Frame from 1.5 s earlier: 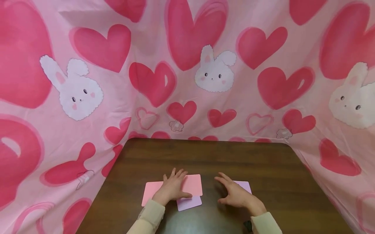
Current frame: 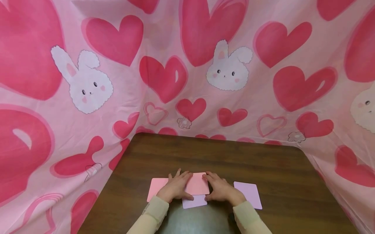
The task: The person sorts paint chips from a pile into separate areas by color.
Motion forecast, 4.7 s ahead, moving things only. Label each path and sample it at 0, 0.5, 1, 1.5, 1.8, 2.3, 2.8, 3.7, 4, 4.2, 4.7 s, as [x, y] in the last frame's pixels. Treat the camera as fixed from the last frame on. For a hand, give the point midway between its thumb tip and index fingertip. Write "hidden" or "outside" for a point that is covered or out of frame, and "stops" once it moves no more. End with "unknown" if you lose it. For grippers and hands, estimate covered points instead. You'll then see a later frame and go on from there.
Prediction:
pink paint chip: [197, 184] [198, 184] [198, 185] [196, 187] [196, 187] [196, 185] [195, 185] [183, 183] [176, 183] [171, 183] [157, 187]
left hand: [193, 189] [194, 188] [194, 187] [194, 186] [194, 187] [194, 187] [191, 187] [178, 182] [172, 182] [168, 182] [156, 186]
right hand: [203, 190] [203, 189] [203, 188] [202, 191] [202, 191] [202, 189] [202, 188] [191, 185] [185, 186] [181, 186] [169, 189]

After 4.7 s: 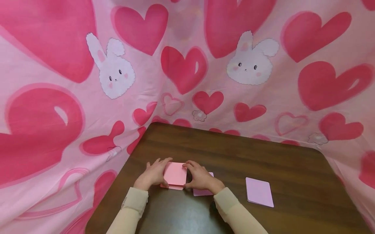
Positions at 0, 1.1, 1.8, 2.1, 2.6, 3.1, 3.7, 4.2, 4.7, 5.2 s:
purple paint chip: [202, 190] [202, 190] [202, 190] [202, 190] [202, 190] [202, 190] [212, 184] stops
left hand: [170, 174] [171, 176] [189, 175] [195, 177] [201, 180] [202, 183] [202, 186] [203, 187] stops
right hand: [182, 178] [181, 181] [198, 180] [204, 180] [213, 182] [215, 184] [214, 186] [213, 188] [213, 188] [215, 186]

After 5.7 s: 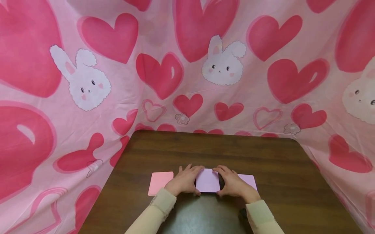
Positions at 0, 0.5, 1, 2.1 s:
purple paint chip: [207, 180] [221, 180] [235, 181] [245, 186]
left hand: [203, 183] [216, 182] [230, 183] [241, 188]
right hand: [214, 184] [229, 184] [242, 186] [254, 191]

